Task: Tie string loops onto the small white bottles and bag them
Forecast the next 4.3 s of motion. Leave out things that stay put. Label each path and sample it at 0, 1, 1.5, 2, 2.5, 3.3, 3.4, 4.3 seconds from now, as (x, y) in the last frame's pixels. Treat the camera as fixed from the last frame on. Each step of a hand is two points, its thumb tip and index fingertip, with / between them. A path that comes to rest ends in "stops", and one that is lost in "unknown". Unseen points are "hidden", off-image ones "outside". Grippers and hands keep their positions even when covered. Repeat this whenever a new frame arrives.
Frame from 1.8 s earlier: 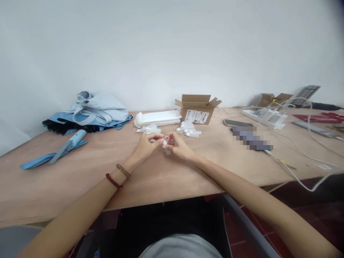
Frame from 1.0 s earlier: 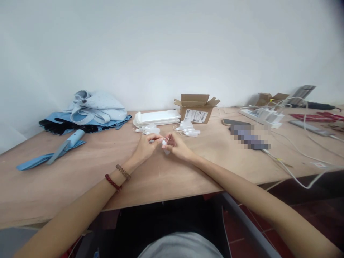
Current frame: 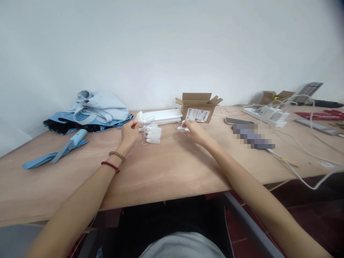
small white bottle with string: hidden (183, 132) (175, 139) (172, 142) (171, 142) (171, 143) (171, 144) (170, 136)
left hand: (140, 123)/(141, 125) (159, 134)/(162, 129) (161, 134)/(164, 131) (164, 136)/(164, 135) (164, 136)/(165, 134) (163, 137)/(163, 136) (163, 138)/(162, 137) (160, 132)/(160, 132)
right hand: (185, 131)/(182, 129) (184, 135)/(183, 133) (174, 137)/(173, 134) (170, 139)/(169, 137) (169, 139)/(169, 136) (170, 140)/(169, 137) (169, 140)/(169, 138) (168, 136)/(169, 140)

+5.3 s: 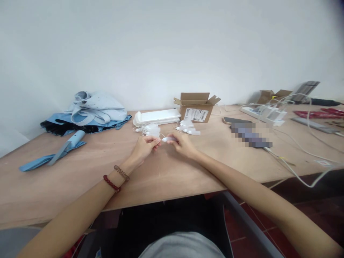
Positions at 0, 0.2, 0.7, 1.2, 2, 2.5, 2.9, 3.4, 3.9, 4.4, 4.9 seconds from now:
small white bottle with string: (169, 140) (168, 136) (169, 141) (164, 134) (150, 127) hidden hidden hidden hidden hidden hidden
small white bottle with string: hidden hidden hidden hidden hidden (183, 132) (175, 135) (171, 137) stops
left hand: (162, 140)/(161, 144) (160, 136)/(161, 138) (163, 142)/(161, 145) (156, 134)/(154, 137) (138, 132)/(140, 130) (156, 137)/(157, 135) (161, 140)/(163, 135) (164, 141)/(164, 146) (166, 139)/(166, 142) stops
right hand: (169, 141)/(166, 140) (168, 139)/(166, 137) (169, 143)/(166, 142) (170, 139)/(164, 133) (191, 133)/(189, 129) (186, 133)/(185, 135) (176, 132)/(179, 140) (170, 135)/(174, 140) (168, 137)/(173, 142) stops

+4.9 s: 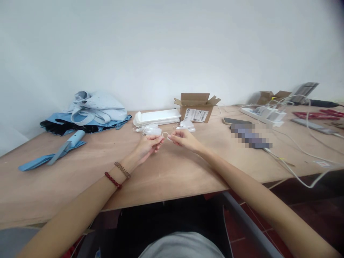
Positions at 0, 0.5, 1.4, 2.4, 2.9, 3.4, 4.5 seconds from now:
left hand: (165, 138)/(164, 140) (166, 139)/(164, 141) (167, 143)/(164, 149) (167, 140)/(165, 142) (165, 139)/(163, 141) (162, 139)/(159, 142) (127, 127)/(129, 128)
right hand: (168, 136)/(174, 142) (167, 137)/(173, 143) (164, 143)/(170, 147) (166, 136)/(174, 142) (167, 135)/(174, 141) (170, 135)/(177, 141) (187, 132)/(185, 127)

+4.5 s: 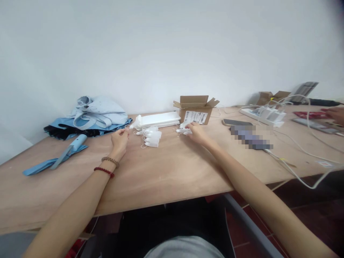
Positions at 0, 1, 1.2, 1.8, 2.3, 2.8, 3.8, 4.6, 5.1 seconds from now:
small white bottle with string: hidden (186, 135) (186, 135) (173, 138) (169, 144) (169, 145) (167, 148) stops
left hand: (128, 130)/(129, 131) (132, 132)/(134, 128) (133, 131)/(135, 127) (159, 136)/(162, 134) (162, 136)/(163, 138) (162, 137)/(164, 140) (161, 138)/(161, 144) (162, 139)/(164, 142) (160, 139)/(163, 142)
right hand: (187, 134)/(184, 129) (189, 136)/(186, 134) (189, 136)/(187, 135) (171, 139)/(171, 138) (168, 144)/(167, 142) (165, 145)/(166, 143) stops

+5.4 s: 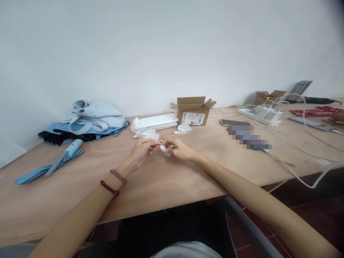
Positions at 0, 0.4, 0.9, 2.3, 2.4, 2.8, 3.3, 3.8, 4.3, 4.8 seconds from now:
left hand: (158, 142)/(161, 146) (159, 142)/(160, 147) (159, 144)/(160, 149) (164, 144)/(167, 145) (164, 144)/(166, 144) (165, 144)/(166, 145) (164, 144)/(166, 146) (162, 143)/(163, 145) (155, 144)/(156, 147) (132, 130)/(135, 132)
right hand: (165, 151)/(164, 149) (165, 151)/(164, 149) (165, 150)/(164, 150) (164, 150)/(165, 147) (164, 150)/(165, 147) (165, 151)/(166, 147) (165, 152)/(165, 147) (163, 151)/(165, 147) (163, 151)/(164, 148) (171, 141)/(170, 137)

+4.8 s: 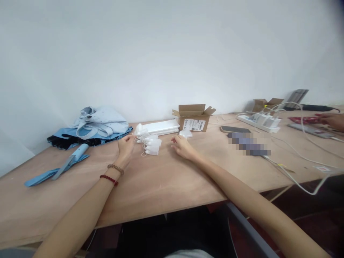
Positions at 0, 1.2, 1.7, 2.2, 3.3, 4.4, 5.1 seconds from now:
left hand: (136, 135)/(138, 137) (157, 140)/(156, 135) (157, 141)/(160, 146) (160, 143)/(159, 147) (161, 144)/(161, 147) stops
right hand: (173, 146)/(172, 142) (179, 140)/(175, 138) (176, 140)/(172, 138) (173, 142)/(170, 140) stops

